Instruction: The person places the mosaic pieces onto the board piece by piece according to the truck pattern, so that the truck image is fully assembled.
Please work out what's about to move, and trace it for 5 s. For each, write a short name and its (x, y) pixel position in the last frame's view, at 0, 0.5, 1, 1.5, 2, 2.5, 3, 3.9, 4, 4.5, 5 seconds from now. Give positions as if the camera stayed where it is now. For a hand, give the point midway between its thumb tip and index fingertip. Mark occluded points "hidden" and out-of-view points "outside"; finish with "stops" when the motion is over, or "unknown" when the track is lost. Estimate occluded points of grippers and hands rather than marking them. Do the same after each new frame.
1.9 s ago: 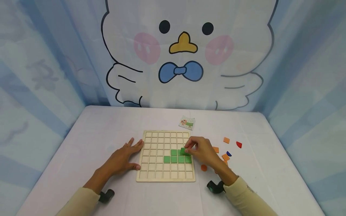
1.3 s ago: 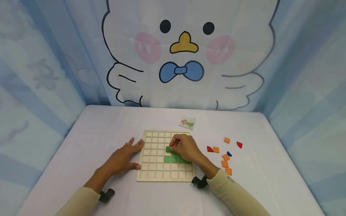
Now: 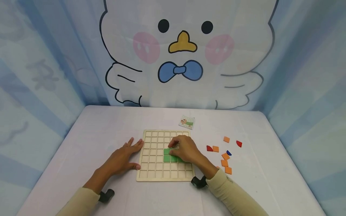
orange square tile: (216, 149) (216, 149) (216, 149) (216, 149) (215, 149) (208, 146) (194, 146) (165, 154) (163, 155) (159, 157) (159, 159)
right hand: (170, 150) (185, 145) (204, 146) (216, 147) (216, 148) (210, 145) (195, 145) (168, 152) (166, 153) (161, 156) (161, 157)

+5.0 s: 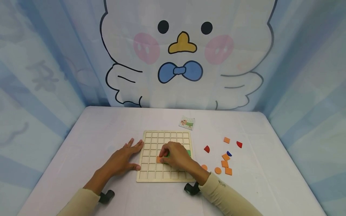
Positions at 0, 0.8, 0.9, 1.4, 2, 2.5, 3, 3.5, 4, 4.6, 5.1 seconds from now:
orange square tile: (227, 140) (227, 140) (227, 140) (227, 140) (227, 140) (227, 140) (227, 140) (223, 141) (210, 141) (195, 142) (180, 145)
right hand: (161, 158) (162, 157) (163, 157) (176, 148) (199, 142) (217, 140) (227, 140) (223, 140) (212, 140) (197, 142) (182, 145)

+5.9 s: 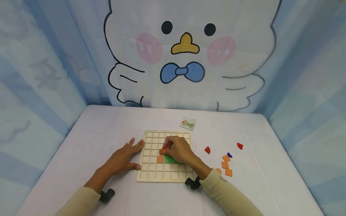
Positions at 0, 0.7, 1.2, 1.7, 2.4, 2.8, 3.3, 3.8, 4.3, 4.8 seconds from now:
orange square tile: (227, 158) (227, 158) (227, 158) (227, 158) hidden hidden (226, 159) (224, 158) (223, 158) (220, 154)
orange square tile: (225, 165) (225, 165) (225, 165) (225, 165) (225, 165) (225, 165) (225, 165) (222, 164) (219, 162) (218, 163)
right hand: (164, 151) (163, 151) (166, 152) (178, 150) (207, 152) (220, 155) (226, 159) (223, 157) (219, 158) (217, 161)

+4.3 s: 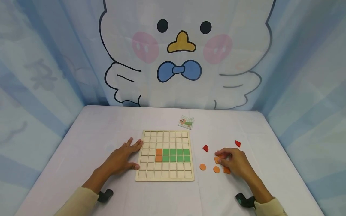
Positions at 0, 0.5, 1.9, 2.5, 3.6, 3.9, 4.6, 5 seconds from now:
orange square tile: (217, 160) (216, 161) (192, 152) (174, 146) (159, 145) stops
right hand: (217, 157) (215, 159) (194, 150) (176, 145) (161, 143) (161, 144) (175, 144) (188, 144)

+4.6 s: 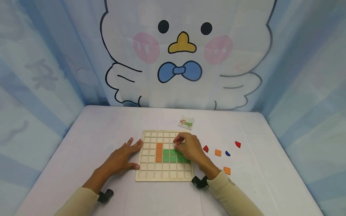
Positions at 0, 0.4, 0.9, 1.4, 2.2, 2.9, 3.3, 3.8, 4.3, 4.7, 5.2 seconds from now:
red quarter-circle tile: (206, 149) (206, 149) (206, 149) (206, 149) (206, 149) (206, 149) (205, 148) (205, 150) (201, 146) (195, 145) (181, 145)
right hand: (175, 144) (188, 145) (201, 144) (214, 146) (222, 150) (213, 148) (206, 147) (206, 150) (201, 147) (195, 143) (181, 144)

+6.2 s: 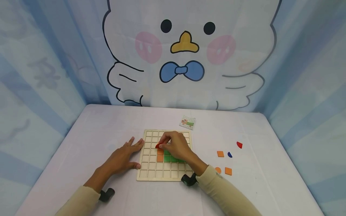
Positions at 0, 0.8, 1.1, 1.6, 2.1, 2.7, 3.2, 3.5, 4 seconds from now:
right hand: (160, 144) (155, 143) (157, 144) (158, 143) (164, 142) (180, 143) (196, 143) (207, 143) (224, 142)

